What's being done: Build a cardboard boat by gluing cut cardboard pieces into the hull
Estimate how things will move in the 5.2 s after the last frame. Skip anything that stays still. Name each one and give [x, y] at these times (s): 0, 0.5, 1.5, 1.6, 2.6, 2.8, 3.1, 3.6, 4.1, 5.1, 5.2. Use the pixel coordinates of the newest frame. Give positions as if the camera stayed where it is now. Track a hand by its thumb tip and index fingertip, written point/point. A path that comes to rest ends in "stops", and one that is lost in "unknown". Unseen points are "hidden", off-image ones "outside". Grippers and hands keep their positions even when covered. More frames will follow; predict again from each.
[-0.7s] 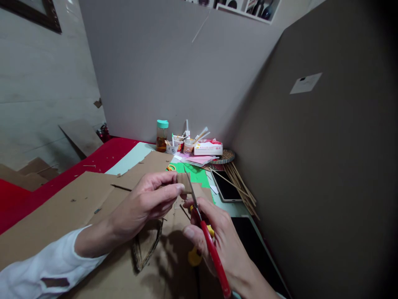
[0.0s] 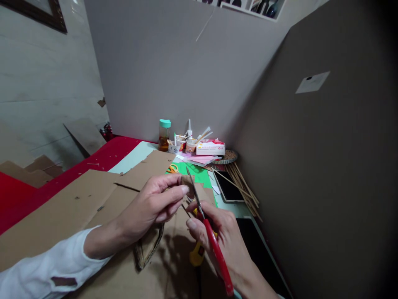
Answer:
red-handled scissors: [205, 220] [205, 219] [204, 227] [206, 224] [206, 231] [206, 230] [206, 226] [207, 232] [208, 232] [207, 229] [205, 229]
small brown cardboard piece: [187, 187] [186, 187] [178, 192] [184, 186] [181, 196] [178, 193] [179, 191] [177, 197] [181, 196] [184, 195] [184, 195]
left hand: [194, 185]/[193, 194] [195, 189]/[192, 201] [185, 194]/[168, 207] [189, 188]/[176, 202] [183, 200]/[161, 214] [179, 203]/[160, 213] [184, 197]/[163, 208] [181, 206]/[166, 216] [181, 198]/[174, 213] [185, 194]/[182, 206] [185, 196]/[185, 210]
right hand: [185, 218]/[188, 225] [188, 217]/[197, 233] [189, 225]/[205, 240] [188, 221]/[203, 236] [191, 228]/[211, 241] [191, 231]/[211, 243] [188, 232]/[210, 238] [190, 235]/[209, 243] [189, 240]/[215, 242] [186, 235]/[208, 241] [184, 236]/[207, 239]

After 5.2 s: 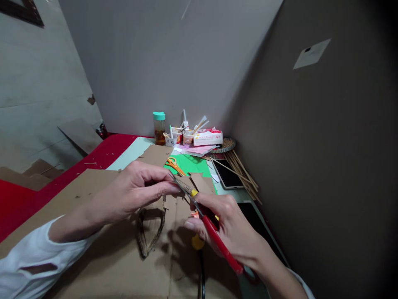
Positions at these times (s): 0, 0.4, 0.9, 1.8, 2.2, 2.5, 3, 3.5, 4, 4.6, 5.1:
red-handled scissors: [203, 216] [205, 217] [203, 218] outside [244, 294] [260, 250] [237, 228] [229, 207] [217, 204] [197, 223] [199, 221]
small brown cardboard piece: [178, 185] [180, 188] [183, 192] [217, 283] [210, 281] [198, 237] [188, 206] [204, 204] [195, 199] [175, 175] [183, 185]
left hand: [179, 186]/[181, 199] [182, 188]/[178, 200] [184, 192]/[183, 202] [217, 275]/outside [213, 283]/outside [210, 241]/[187, 259] [190, 203]/[192, 207] [172, 216]/[199, 203] [198, 196]/[192, 209] [184, 178]/[176, 179] [193, 189]/[186, 191]
right hand: [182, 224]/[205, 225] [186, 220]/[209, 226] [186, 218]/[202, 227] outside [205, 292]/outside [228, 236]/[230, 261] [212, 225]/[210, 243] [205, 205]/[217, 242] [196, 197]/[204, 213] [164, 232]/[181, 213] [172, 220]/[183, 217]

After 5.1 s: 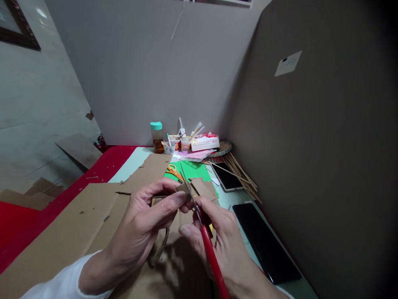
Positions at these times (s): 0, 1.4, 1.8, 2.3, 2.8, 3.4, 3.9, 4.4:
red-handled scissors: [201, 225] [222, 208] [221, 210] [219, 208] [205, 228] [203, 228] [201, 229] [220, 212]
small brown cardboard piece: [183, 192] [184, 198] [197, 214] [195, 207] [181, 191] [182, 196] [185, 202] [192, 221]
left hand: [193, 194]/[186, 197] [191, 194]/[187, 210] [201, 211]/[194, 220] [198, 204]/[192, 215] [185, 186]/[180, 200] [187, 194]/[183, 204] [190, 200]/[186, 215] [197, 220]/[189, 233]
right hand: [176, 226]/[186, 223] [200, 204]/[200, 218] [198, 208]/[201, 220] [195, 209]/[201, 218] [175, 243]/[189, 224] [182, 226]/[193, 235] [178, 226]/[188, 233] [194, 217]/[203, 222]

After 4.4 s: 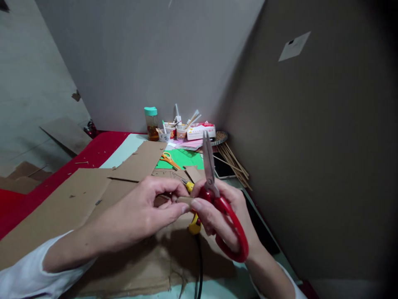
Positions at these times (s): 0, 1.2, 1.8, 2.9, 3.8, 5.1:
red-handled scissors: [213, 194] [201, 211] [200, 210] [218, 187] [216, 190] [199, 211]
small brown cardboard piece: [185, 203] [170, 174] [171, 176] [181, 186] [189, 191] [174, 175]
left hand: [190, 202]/[182, 214] [177, 172]/[175, 186] [181, 176]/[179, 190] [190, 184]/[186, 197] [186, 194]/[187, 198] [179, 170]/[176, 182]
right hand: [187, 199]/[196, 204] [175, 217]/[190, 209] [183, 210]/[196, 215] [196, 184]/[200, 198] [194, 192]/[199, 201] [169, 236]/[184, 216]

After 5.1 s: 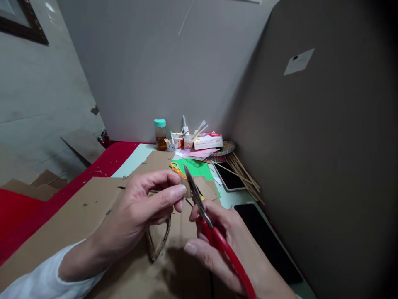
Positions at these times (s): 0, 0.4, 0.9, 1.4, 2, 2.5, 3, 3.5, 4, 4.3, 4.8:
red-handled scissors: [210, 227] [214, 229] [211, 230] [211, 227] [225, 204] [225, 201] [225, 205] [233, 197] [230, 202] stops
small brown cardboard piece: [185, 189] [185, 190] [189, 196] [190, 197] [199, 204] [204, 201] [201, 205] [177, 197] [190, 189] [197, 198] [197, 196]
second small brown cardboard piece: hidden hidden hidden hidden hidden hidden hidden [210, 200] [205, 204] [202, 205] [202, 202]
left hand: [190, 184]/[187, 196] [189, 187]/[188, 197] [191, 194]/[193, 207] [192, 196]/[191, 209] [201, 200]/[203, 212] [206, 207]/[214, 199] [200, 196]/[194, 205] [185, 197]/[189, 180] [201, 192]/[205, 195] [200, 194]/[206, 203] [206, 200]/[202, 199]
right hand: [179, 253]/[195, 232] [182, 253]/[192, 228] [179, 248]/[189, 229] [185, 226]/[202, 240] [200, 209]/[204, 208] [207, 196]/[211, 218] [201, 202]/[206, 216] [209, 191]/[212, 202] [205, 199]/[210, 206] [203, 201]/[208, 209] [200, 203]/[210, 208]

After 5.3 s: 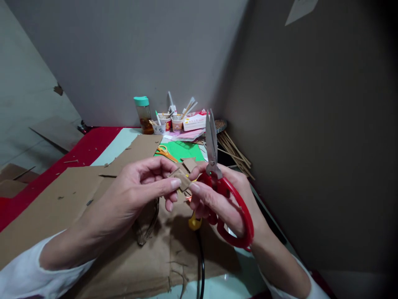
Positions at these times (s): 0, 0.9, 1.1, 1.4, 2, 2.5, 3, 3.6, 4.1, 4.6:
small brown cardboard piece: [181, 180] [186, 183] [185, 183] [183, 181] [186, 185] [186, 189] [189, 193] [189, 193] [188, 194] [185, 196]
left hand: [188, 178]/[182, 178] [189, 176]/[191, 173] [191, 180]/[195, 176] [192, 180]/[190, 177] [189, 178]/[185, 181] [188, 187]/[192, 192] [193, 192]/[191, 197] [197, 190]/[189, 194] [194, 190]/[187, 197] [196, 192]/[186, 192]
right hand: [183, 184]/[192, 183] [185, 189]/[192, 188] [187, 189]/[192, 192] [183, 187]/[192, 189] [188, 193]/[194, 195] [187, 188]/[192, 190] [194, 179]/[197, 188] [190, 180]/[196, 187] [183, 188]/[195, 197] [183, 191]/[195, 200]

